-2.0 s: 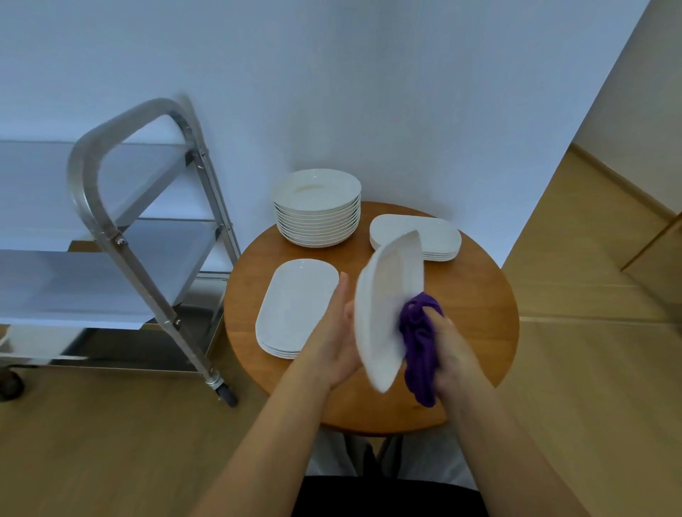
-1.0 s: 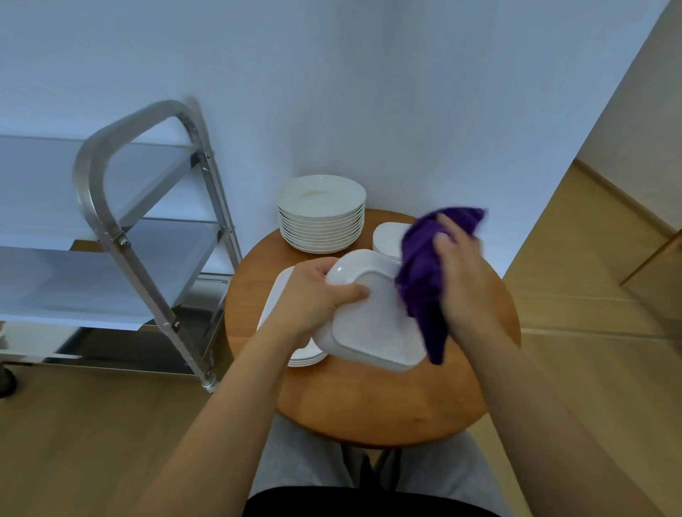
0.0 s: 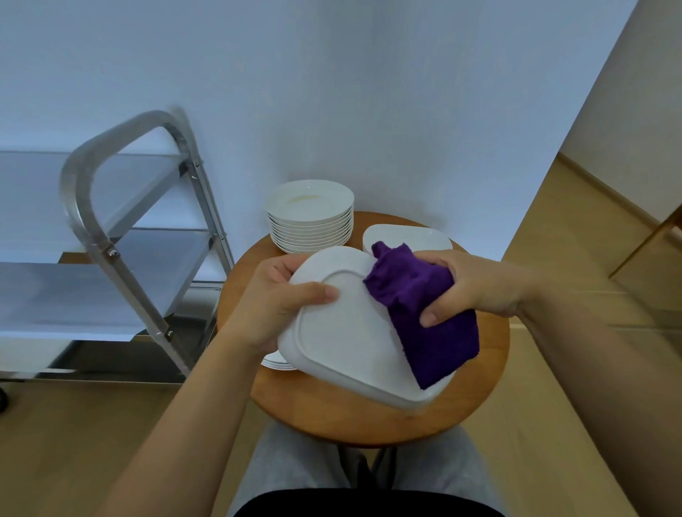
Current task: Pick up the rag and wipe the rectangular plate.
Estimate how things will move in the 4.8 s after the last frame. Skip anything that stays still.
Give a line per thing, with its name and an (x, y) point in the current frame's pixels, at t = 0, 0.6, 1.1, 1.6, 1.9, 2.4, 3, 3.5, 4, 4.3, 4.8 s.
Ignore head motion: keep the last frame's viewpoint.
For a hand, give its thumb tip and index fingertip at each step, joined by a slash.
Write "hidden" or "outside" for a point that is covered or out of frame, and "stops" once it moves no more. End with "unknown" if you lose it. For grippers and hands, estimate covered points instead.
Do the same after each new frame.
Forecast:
purple rag: (424, 311) (455, 268) (427, 291) (419, 322) (408, 347) (363, 291) (424, 331) (445, 338) (471, 354) (469, 296) (358, 338)
white rectangular plate: (362, 328) (375, 286) (389, 284) (374, 328) (366, 302) (361, 323) (373, 294) (395, 317) (393, 328) (372, 332) (323, 324)
left hand: (335, 293)/(347, 275) (331, 271)/(326, 246) (355, 290)/(350, 274) (352, 289)/(362, 287) (343, 277)/(344, 277) (328, 263)/(351, 273) (374, 311)/(379, 328) (426, 349)/(427, 315) (324, 312)/(315, 300) (300, 307)/(314, 305) (274, 307)/(276, 305)
right hand: (420, 325)/(389, 284) (446, 261)/(453, 242) (415, 285)/(426, 269) (400, 319)/(421, 291) (396, 342)/(422, 325) (339, 292)/(350, 242) (443, 300)/(425, 305) (436, 310)/(415, 302) (438, 329)/(442, 322) (418, 296)/(467, 283) (354, 322)/(354, 309)

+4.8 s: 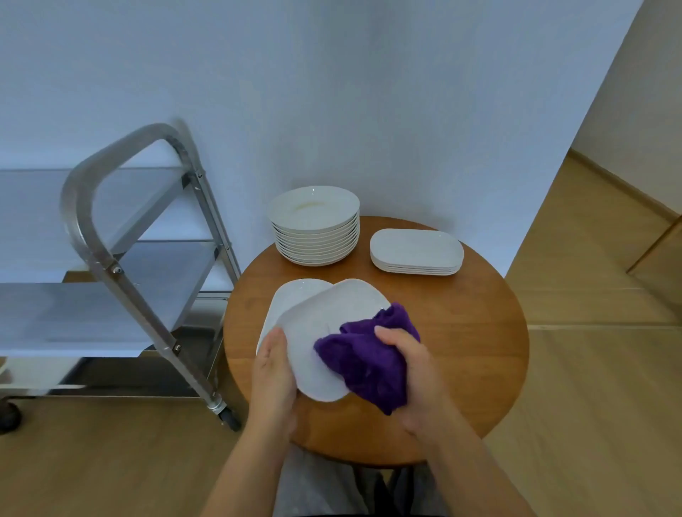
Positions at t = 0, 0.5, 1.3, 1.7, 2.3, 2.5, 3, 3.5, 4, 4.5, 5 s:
purple rag: (371, 355) (404, 350) (402, 347) (417, 318) (443, 325) (452, 331) (492, 321) (509, 337) (477, 349) (420, 343) (388, 383)
white rectangular plate: (332, 338) (293, 324) (301, 325) (296, 325) stops
white rectangular plate: (417, 248) (417, 248) (417, 248) (417, 248) (417, 248) (418, 247) (417, 253) (427, 327) (408, 371) stops
left hand: (281, 322)/(283, 319) (264, 336)/(246, 333) (310, 341)/(272, 321) (380, 299)/(372, 291) (378, 257)/(377, 268) (376, 259)/(379, 270) (377, 272)/(383, 272) (382, 359)/(393, 360) (332, 353)/(355, 345) (334, 340)/(358, 338) (317, 345)/(353, 354)
right hand: (366, 340)/(364, 323) (387, 316)/(423, 310) (383, 355)/(432, 305) (411, 308)/(425, 289) (440, 302)/(447, 299) (451, 310)/(456, 308) (511, 300)/(495, 296) (496, 328)/(503, 310) (468, 357)/(487, 340) (375, 345)/(405, 310) (365, 424)/(355, 383)

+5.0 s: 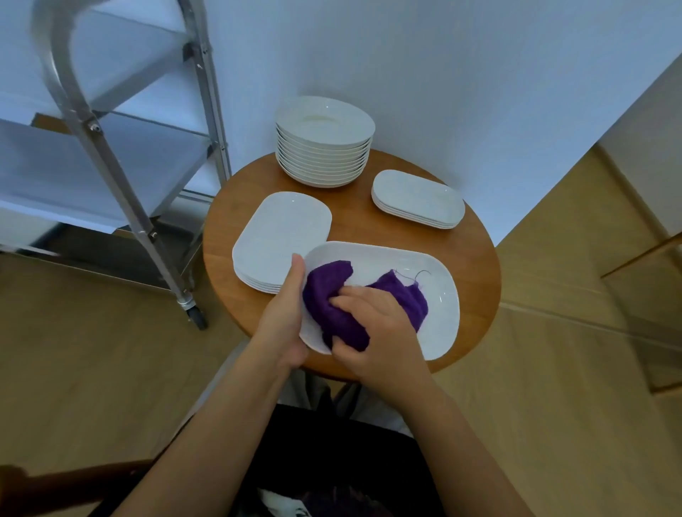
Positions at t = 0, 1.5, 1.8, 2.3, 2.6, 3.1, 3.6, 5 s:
purple rag: (360, 304) (418, 267) (438, 280) (448, 289) (418, 274) (426, 302) (450, 320) (358, 254)
white rectangular plate: (379, 301) (373, 301) (365, 274) (393, 286) (372, 294) (372, 256) (389, 309) (381, 250)
left hand: (299, 254)/(333, 272) (310, 231)/(318, 231) (296, 230)/(294, 221) (338, 253)/(344, 250) (339, 232)/(344, 241) (346, 236)/(358, 235) (338, 287)/(349, 274) (290, 218)/(326, 229)
right hand: (329, 335)/(328, 297) (413, 285)/(415, 242) (417, 276)/(437, 272) (430, 277)/(461, 272) (399, 269)/(426, 252) (398, 297)/(430, 292) (442, 293)/(422, 298) (327, 255)/(358, 224)

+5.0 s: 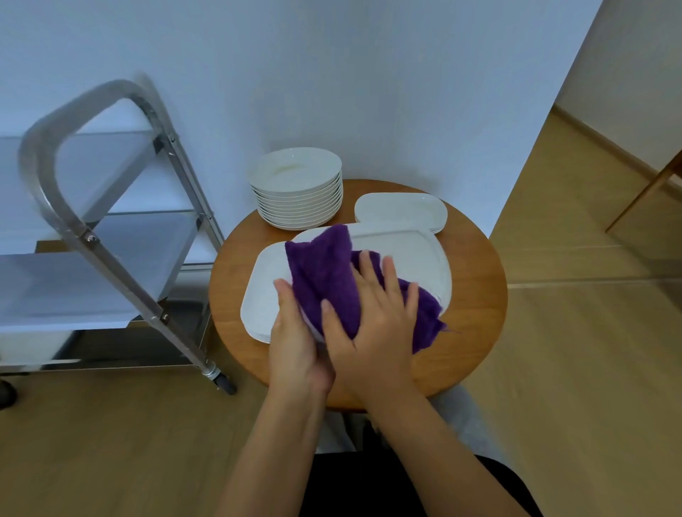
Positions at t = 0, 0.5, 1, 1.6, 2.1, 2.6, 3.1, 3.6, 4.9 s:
purple rag: (352, 288) (433, 310) (426, 355) (455, 290) (361, 321) (431, 336) (411, 331) (416, 317) (440, 303)
white rectangular plate: (373, 277) (339, 290) (378, 303) (342, 312) (317, 310) (270, 289) (285, 287) stops
left hand: (281, 273)/(318, 272) (275, 283)/(309, 279) (385, 321)/(372, 286) (265, 291)/(282, 287) (248, 296)/(261, 296) (246, 314)/(234, 312) (265, 321)/(278, 343) (360, 273)/(359, 294) (363, 237)/(373, 245)
right hand: (323, 297)/(344, 260) (442, 276)/(435, 274) (422, 309)/(417, 291) (431, 300)/(440, 304) (351, 300)/(348, 307) (427, 304)/(420, 309) (406, 299)/(402, 303) (410, 291)/(406, 295) (439, 271)/(435, 283)

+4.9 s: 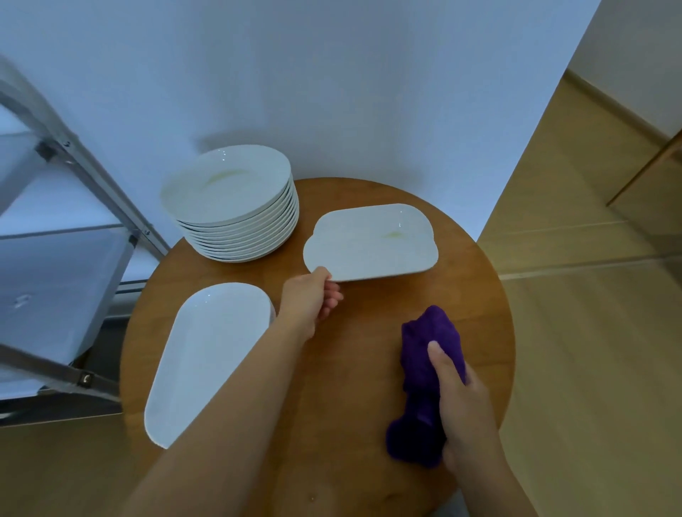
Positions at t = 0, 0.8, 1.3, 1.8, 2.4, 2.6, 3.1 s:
purple rag: (428, 382) outside (415, 404) outside outside (405, 501) outside
white rectangular plate: (371, 247) (346, 508) outside outside outside outside outside
left hand: (324, 274)/(337, 285) (233, 453)/(276, 429) (197, 492)/(253, 479) (194, 507)/(267, 465) (207, 489)/(287, 453) (198, 496)/(255, 463) (197, 476)/(269, 469)
right hand: (425, 338)/(421, 344) (433, 471)/(423, 448) (381, 417)/(420, 353) outside/(235, 507) outside outside/(381, 513) outside/(240, 513)

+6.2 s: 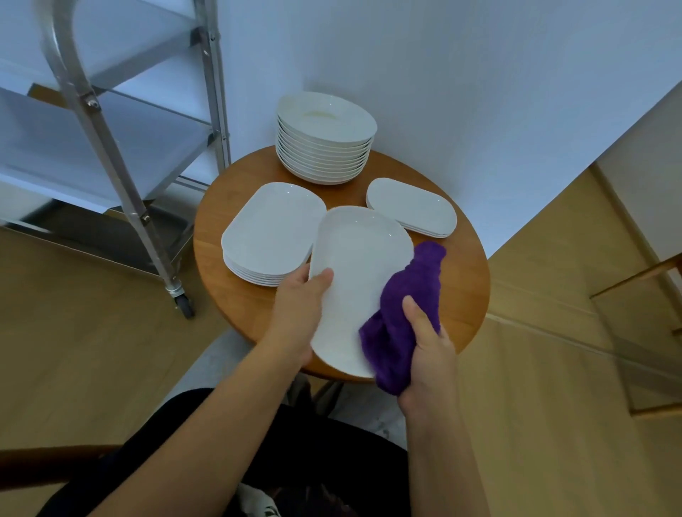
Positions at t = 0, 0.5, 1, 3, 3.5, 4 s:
purple rag: (403, 318) (437, 332) (438, 320) (381, 261) (404, 297) (387, 341)
white rectangular plate: (360, 290) (374, 315) (378, 312) (354, 253) (372, 267) (368, 265)
left hand: (328, 265)/(335, 258) (307, 254)/(292, 222) (326, 296)/(325, 280) (318, 227)/(352, 225) (328, 250)/(357, 245) (376, 303)/(368, 265)
right hand: (398, 298)/(401, 295) (438, 317)/(415, 324) (443, 304)/(423, 299) (341, 280)/(369, 252) (414, 278)/(423, 269) (401, 288)/(394, 276)

